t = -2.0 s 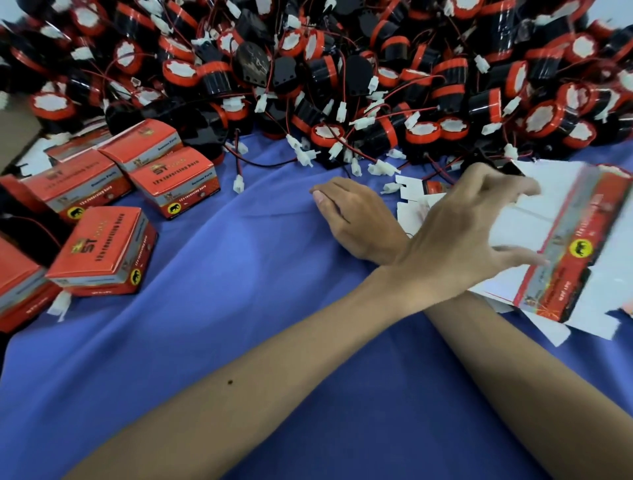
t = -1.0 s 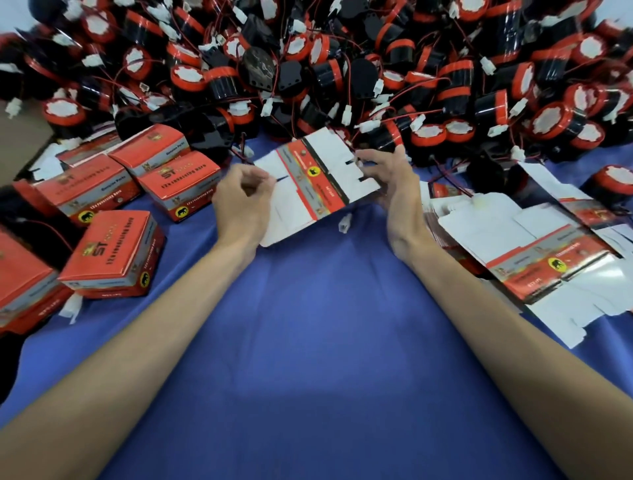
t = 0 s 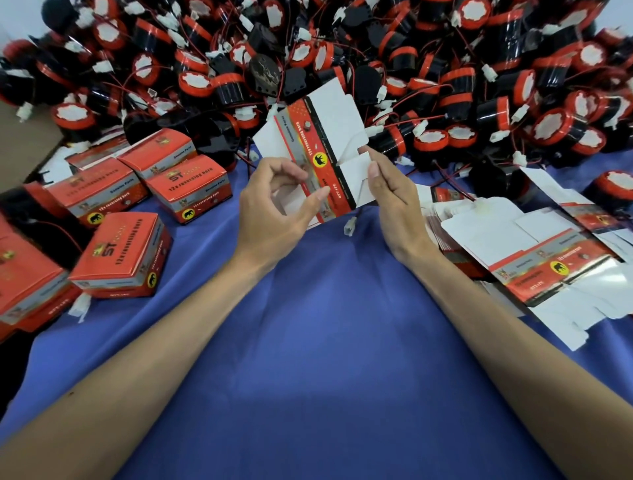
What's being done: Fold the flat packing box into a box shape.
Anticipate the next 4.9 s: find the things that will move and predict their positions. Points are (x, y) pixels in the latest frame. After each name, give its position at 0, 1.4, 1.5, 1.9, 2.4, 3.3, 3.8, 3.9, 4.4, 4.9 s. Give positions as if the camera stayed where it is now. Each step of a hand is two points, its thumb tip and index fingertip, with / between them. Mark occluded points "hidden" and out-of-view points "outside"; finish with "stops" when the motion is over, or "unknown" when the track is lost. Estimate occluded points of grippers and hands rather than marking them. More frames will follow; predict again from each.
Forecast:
red and white cardboard packing box: (316, 156) (297, 169) (301, 171) (306, 183) (315, 186) (338, 174) (334, 175) (333, 174) (320, 179) (315, 179)
left hand: (323, 187)/(297, 176) (331, 192)/(275, 147) (341, 198)/(285, 149) (334, 192)/(278, 147) (289, 173)/(254, 147) (352, 204)/(309, 141) (332, 190)/(298, 137) (331, 191)/(299, 138) (345, 202)/(294, 140) (330, 177)/(293, 145)
right hand: (370, 166)/(361, 143) (330, 195)/(314, 183) (331, 199)/(313, 195) (336, 204)/(341, 214) (359, 204)/(341, 153) (343, 200)/(341, 163) (342, 191)/(388, 129) (340, 198)/(372, 133) (332, 190)/(342, 144) (335, 184)/(337, 144)

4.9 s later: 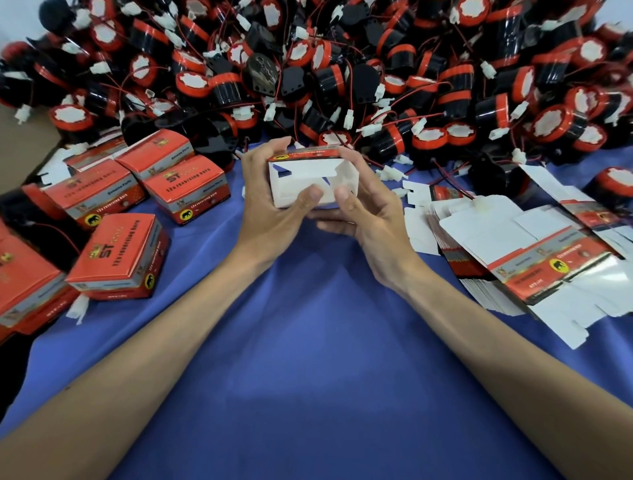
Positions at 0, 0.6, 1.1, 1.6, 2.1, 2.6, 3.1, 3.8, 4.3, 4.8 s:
red and white cardboard packing box: (313, 178) (318, 178) (328, 184) (329, 190) (322, 187) (312, 185) (333, 190) (330, 195) (317, 194) (321, 191)
left hand: (327, 177)/(290, 144) (336, 191)/(302, 152) (322, 192)/(314, 164) (316, 187)/(318, 169) (306, 181)/(306, 159) (297, 180)/(302, 159) (325, 181)/(324, 167) (323, 193)/(328, 169) (302, 192)/(310, 166) (307, 192)/(313, 165)
right hand: (332, 183)/(335, 143) (337, 187)/(341, 156) (350, 194)/(361, 170) (346, 191)/(347, 155) (338, 183)/(338, 152) (345, 183)/(344, 146) (339, 188)/(343, 160) (331, 189)/(339, 174) (347, 188)/(321, 170) (331, 186)/(327, 161)

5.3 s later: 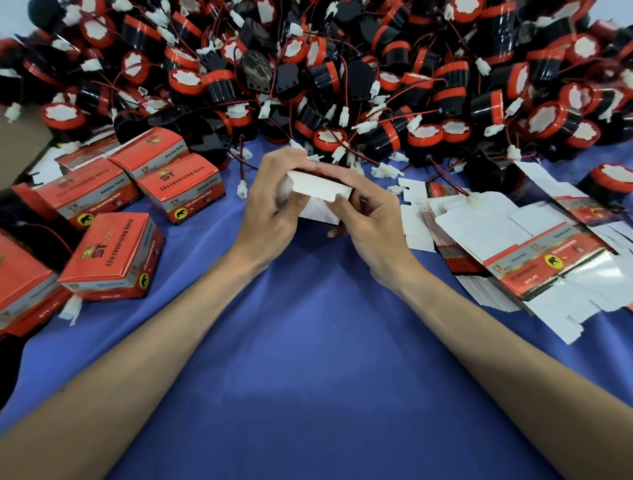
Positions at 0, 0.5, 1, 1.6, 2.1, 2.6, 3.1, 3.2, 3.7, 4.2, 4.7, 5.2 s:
red and white cardboard packing box: (318, 196) (318, 192) (324, 190) (321, 181) (321, 183) (313, 183) (311, 175) (318, 175) (318, 177) (307, 181) (309, 188) (326, 161)
left hand: (308, 187)/(315, 166) (300, 171)/(318, 164) (306, 179)/(311, 160) (312, 185)/(308, 152) (314, 189)/(302, 150) (292, 200)/(296, 146) (313, 193)/(286, 136) (317, 195)/(294, 138) (313, 185)/(294, 138) (298, 194)/(296, 139) (293, 199)/(281, 144) (308, 170)/(285, 144)
right hand: (332, 194)/(319, 164) (340, 190)/(324, 166) (321, 194)/(339, 157) (324, 201)/(346, 146) (334, 191)/(349, 149) (327, 210)/(340, 155) (328, 181)/(344, 145) (329, 179)/(347, 144) (332, 187)/(352, 152) (318, 202)/(338, 171) (320, 204)/(339, 181) (326, 197)/(361, 144)

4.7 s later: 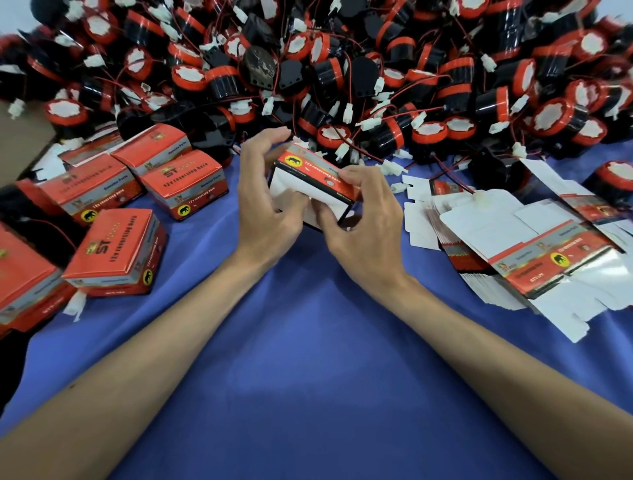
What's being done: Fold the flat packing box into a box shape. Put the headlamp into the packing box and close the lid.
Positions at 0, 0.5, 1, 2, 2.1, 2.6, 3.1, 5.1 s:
red and white cardboard packing box: (313, 184) (331, 158) (328, 172) (326, 185) (325, 186) (313, 179) (322, 168) (310, 190)
left hand: (296, 195)/(285, 140) (312, 166)/(289, 140) (328, 180)/(302, 147) (329, 187)/(305, 135) (329, 188)/(303, 135) (315, 196)/(286, 125) (324, 179)/(314, 158) (345, 206)/(324, 158)
right hand: (324, 200)/(343, 178) (330, 194)/(366, 140) (324, 184)/(356, 145) (333, 183)/(347, 150) (331, 182)/(344, 150) (312, 201)/(325, 165) (314, 231)/(318, 201) (390, 70)/(377, 78)

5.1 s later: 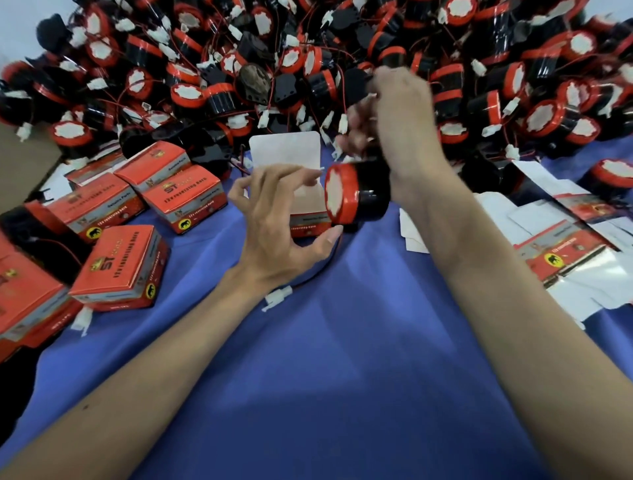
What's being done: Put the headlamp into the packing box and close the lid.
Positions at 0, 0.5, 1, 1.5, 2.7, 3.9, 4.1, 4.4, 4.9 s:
black and red headlamp with wire: (356, 192) (275, 187) (265, 180) (290, 193) (302, 125) (297, 172) (302, 171) (316, 170) (261, 130)
left hand: (338, 215)/(316, 170) (300, 184)/(260, 148) (269, 190)/(238, 156) (288, 205)/(277, 163) (271, 126)/(289, 99) (307, 142)/(315, 114) (267, 155)/(288, 168) (279, 172)/(274, 151) (284, 199)/(273, 162)
right hand: (376, 84)/(364, 93) (299, 116)/(310, 149) (281, 212)/(308, 240) (313, 226)/(315, 222) (292, 190)/(294, 232) (288, 209)/(279, 184) (287, 201)/(290, 174) (290, 181)/(290, 144) (233, 126)/(243, 132)

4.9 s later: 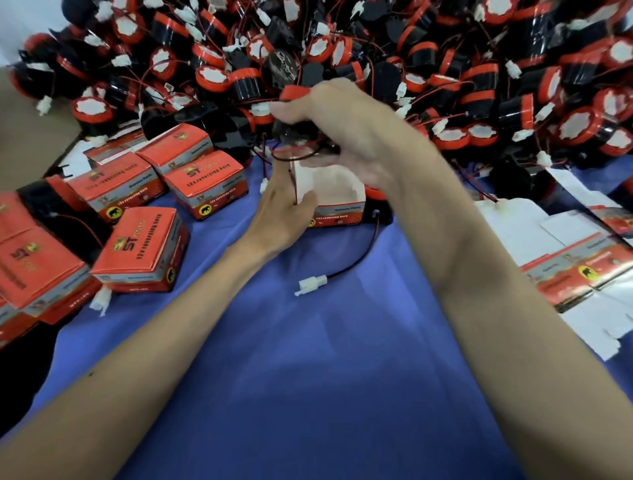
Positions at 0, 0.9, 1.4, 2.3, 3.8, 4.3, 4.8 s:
black and red headlamp with wire: (297, 117) (324, 169) (328, 169) (321, 185) (335, 196) stops
left hand: (308, 191)/(299, 152) (303, 194)/(299, 163) (308, 186)/(310, 160) (323, 207)/(318, 160) (339, 187)/(333, 140) (322, 183)/(298, 158) (322, 164)/(301, 166)
right hand: (269, 111)/(277, 119) (320, 193)/(303, 147) (317, 195)/(312, 137) (333, 194)/(299, 161) (344, 185)/(339, 182) (348, 149)/(356, 116) (339, 152)/(337, 169)

